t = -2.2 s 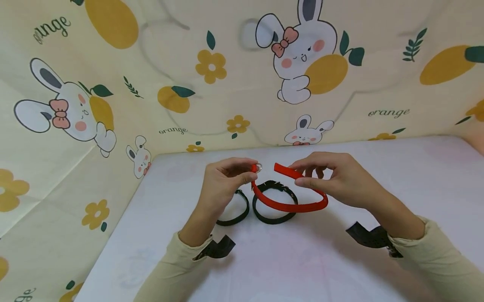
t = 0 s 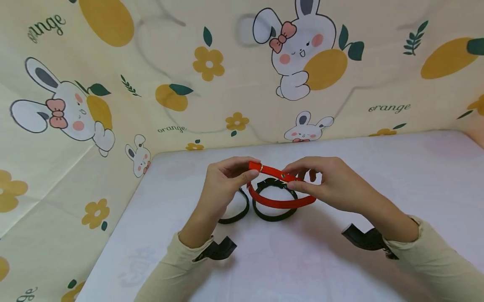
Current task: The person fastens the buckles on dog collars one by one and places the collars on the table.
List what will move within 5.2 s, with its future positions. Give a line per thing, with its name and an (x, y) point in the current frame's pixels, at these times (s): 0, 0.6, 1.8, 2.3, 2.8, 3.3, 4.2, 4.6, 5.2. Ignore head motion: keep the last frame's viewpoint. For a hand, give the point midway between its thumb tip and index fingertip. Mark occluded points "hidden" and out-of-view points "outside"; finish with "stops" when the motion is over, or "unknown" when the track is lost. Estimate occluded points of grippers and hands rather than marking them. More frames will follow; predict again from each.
red dog collar: (286, 204) (288, 203) (290, 206) (291, 208) (287, 219) (280, 204) (282, 207) (283, 211) (288, 222)
left hand: (263, 167) (261, 166) (271, 173) (272, 174) (276, 172) (272, 173) (281, 182) stops
right hand: (290, 182) (299, 173) (295, 180) (295, 179) (285, 188) (292, 177) (287, 172) (289, 178) (286, 181)

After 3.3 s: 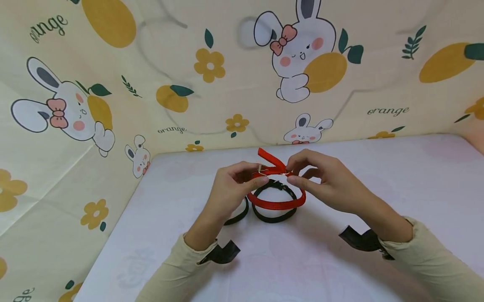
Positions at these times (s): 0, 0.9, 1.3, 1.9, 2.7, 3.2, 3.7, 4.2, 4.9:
red dog collar: (280, 206) (282, 208) (283, 212) (287, 223) (296, 211) (297, 200) (296, 206) (295, 202) (292, 204)
left hand: (271, 174) (281, 183) (281, 184) (281, 184) (277, 175) (274, 174) (273, 173) (267, 168) (280, 180)

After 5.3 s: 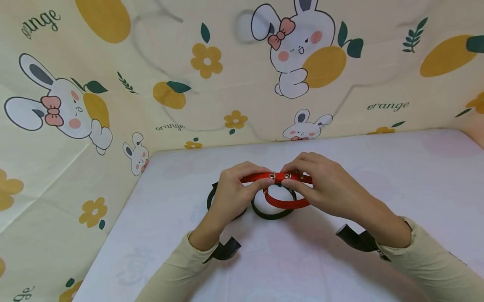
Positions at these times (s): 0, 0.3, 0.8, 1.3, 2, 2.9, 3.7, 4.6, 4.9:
red dog collar: (290, 204) (290, 203) (291, 202) (289, 210) (280, 208) (277, 205) (276, 199) (276, 196) (269, 187)
left hand: (278, 178) (275, 175) (271, 172) (268, 162) (271, 164) (269, 163) (264, 160) (262, 160) (267, 167)
right hand: (287, 182) (290, 179) (293, 176) (295, 164) (291, 161) (291, 162) (292, 161) (296, 155) (292, 160)

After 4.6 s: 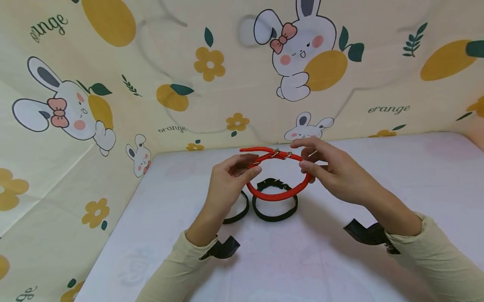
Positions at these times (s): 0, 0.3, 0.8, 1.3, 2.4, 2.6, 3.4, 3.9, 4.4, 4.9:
red dog collar: (278, 197) (271, 189) (273, 186) (273, 188) (273, 187) (275, 190) (283, 199) (285, 201) (279, 195) (281, 197)
left hand: (264, 162) (269, 169) (278, 177) (277, 178) (279, 178) (276, 174) (269, 167) (264, 161) (257, 156) (265, 170)
right hand: (298, 157) (294, 162) (286, 175) (287, 176) (286, 179) (285, 173) (293, 170) (301, 158) (304, 166) (304, 165)

